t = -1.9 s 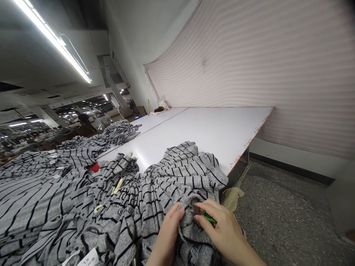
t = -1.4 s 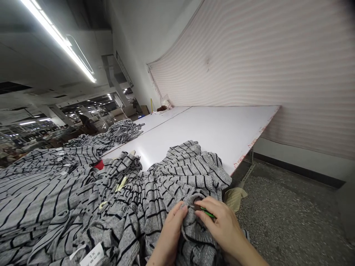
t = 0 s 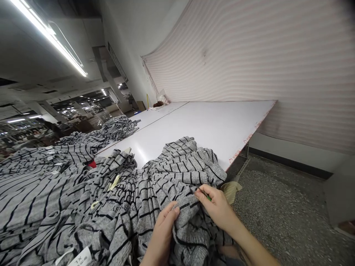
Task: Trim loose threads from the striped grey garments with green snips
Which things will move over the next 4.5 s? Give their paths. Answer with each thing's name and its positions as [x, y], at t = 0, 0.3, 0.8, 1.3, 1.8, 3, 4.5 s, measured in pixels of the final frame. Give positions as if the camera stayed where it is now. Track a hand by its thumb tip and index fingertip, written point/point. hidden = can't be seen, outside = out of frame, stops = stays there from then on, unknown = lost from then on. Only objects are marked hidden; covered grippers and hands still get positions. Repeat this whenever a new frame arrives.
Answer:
green thread snips: [203, 193] [196, 202] [211, 188] [222, 180] [215, 198] [206, 198] [205, 205]
striped grey garment: hidden hidden [194, 178] [196, 184] [202, 202] [194, 216] [194, 234]
left hand: [179, 207]/[181, 202] [186, 206]/[189, 212] [185, 207]/[186, 215] [177, 215]/[172, 224] [203, 202]/[198, 205] [190, 200]/[191, 194] [182, 210]/[179, 203]
right hand: [196, 191]/[201, 202] [187, 205]/[188, 210] [203, 185]/[201, 193] [215, 178]/[214, 181] [206, 195]/[203, 193] [198, 197]/[192, 193] [196, 205]/[190, 199]

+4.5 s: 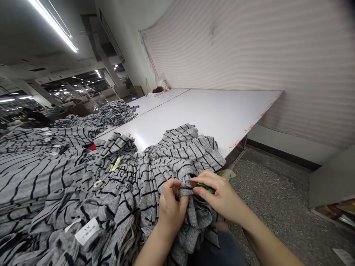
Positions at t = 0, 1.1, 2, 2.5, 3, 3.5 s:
green thread snips: [205, 187] [211, 181] [203, 178] [208, 185] [206, 184] [205, 184]
striped grey garment: [193, 211] [196, 209] [194, 205] stops
left hand: [182, 191]/[179, 184] [185, 191]/[182, 182] [185, 186]/[188, 180] [182, 185]/[185, 179] [185, 185]/[189, 177] unknown
right hand: [196, 187]/[190, 182] [204, 184]/[198, 178] [192, 175]/[193, 181] [200, 185]/[196, 181] [199, 183]/[193, 179] [199, 183]/[192, 179]

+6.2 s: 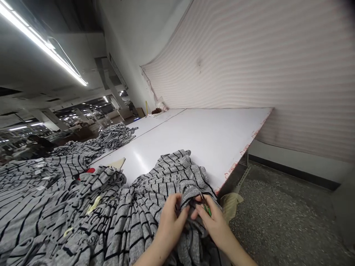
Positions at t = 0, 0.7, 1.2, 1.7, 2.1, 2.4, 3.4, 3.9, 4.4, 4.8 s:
green thread snips: [206, 207] [200, 201] [200, 201] [205, 192] [200, 203] [201, 197] [202, 210] [198, 199] [209, 172] [203, 203]
striped grey garment: [191, 225] [188, 225] [189, 224] [190, 222] [187, 228] [186, 226] [186, 231] [188, 228] [195, 237] hidden
striped grey garment: hidden hidden hidden hidden hidden hidden hidden hidden [189, 190] [191, 215]
left hand: [188, 204]/[186, 199] [182, 206]/[181, 196] [178, 202]/[177, 194] [185, 206]/[188, 200] [181, 200]/[187, 201] [181, 202]/[184, 202] [181, 204]/[181, 202] [184, 207]/[185, 205] [192, 229]/[190, 226] [193, 205]/[189, 198]
right hand: [197, 204]/[196, 200] [194, 197]/[189, 196] [194, 197]/[188, 194] [202, 191]/[199, 187] [193, 198]/[190, 196] [192, 194]/[188, 193] [193, 208]/[187, 203] [189, 197]/[191, 203] [204, 172]/[206, 173] [194, 201]/[192, 201]

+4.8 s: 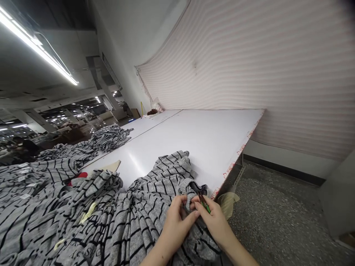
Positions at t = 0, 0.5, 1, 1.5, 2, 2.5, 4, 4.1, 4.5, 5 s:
green thread snips: [205, 205] [206, 205] [207, 205] [210, 205] [209, 205] [206, 213] [212, 204] [206, 204] [216, 213] [211, 199]
striped grey garment: [193, 218] [192, 228] [192, 226] [195, 229] [192, 228] [191, 232] [195, 231] [196, 233] stops
left hand: [194, 207]/[190, 200] [183, 207]/[186, 198] [186, 207]/[187, 199] [187, 207]/[187, 199] unknown
right hand: [196, 203]/[193, 204] [202, 203]/[199, 202] [199, 204]/[194, 197] [202, 206]/[198, 200] [201, 200]/[200, 200] [198, 211]/[194, 204] [200, 204]/[198, 198] [197, 202]/[197, 201] [204, 212]/[205, 217] [200, 197]/[202, 206]

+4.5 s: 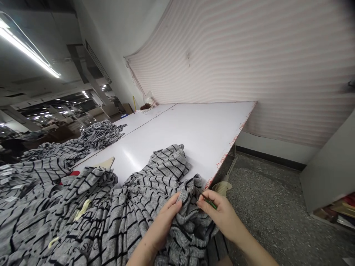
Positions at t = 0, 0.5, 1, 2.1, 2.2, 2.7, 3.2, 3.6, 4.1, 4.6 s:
green thread snips: [209, 201] [204, 188] [203, 194] [209, 202] [204, 195] [202, 170] [199, 166] [191, 185] stops
striped grey garment: [190, 220] [189, 222] [189, 224] [189, 226] [190, 226] [180, 209] hidden hidden hidden hidden
striped grey garment: hidden hidden hidden hidden hidden [166, 174] [171, 179] [177, 190] stops
left hand: [182, 200]/[186, 191] [183, 199]/[186, 210] [185, 212]/[191, 199] [184, 208]/[189, 197] [184, 210]/[188, 197] [201, 230]/[192, 244] unknown
right hand: [197, 201]/[199, 205] [194, 187]/[195, 195] [192, 194]/[194, 201] [197, 202]/[195, 195] [193, 200]/[192, 193] [195, 165]/[193, 168] [191, 167]/[191, 169] [183, 184]/[183, 181] [186, 182]/[181, 179] [185, 184]/[183, 184]

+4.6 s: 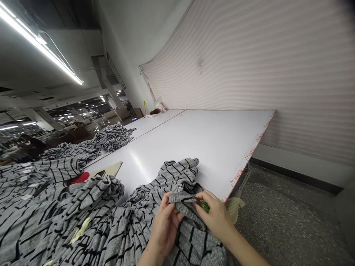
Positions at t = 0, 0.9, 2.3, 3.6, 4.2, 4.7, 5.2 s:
green thread snips: [204, 205] [205, 205] [207, 207] [199, 203] [205, 213] [205, 209] [204, 174]
striped grey garment: [187, 213] [187, 216] [188, 223] [192, 228] [187, 227] [188, 226] hidden
striped grey garment: [177, 174] [177, 174] [177, 174] [177, 174] [177, 174] [177, 174] [175, 186]
left hand: [178, 201]/[175, 193] [184, 205]/[180, 198] [182, 204]/[187, 204] [188, 213]/[189, 209] [171, 212]/[174, 217] [177, 211]/[176, 218] unknown
right hand: [196, 204]/[193, 203] [199, 205]/[196, 198] [200, 206]/[195, 200] [192, 203]/[191, 206] [198, 215]/[195, 212] [194, 205]/[191, 205] [197, 172]/[201, 174]

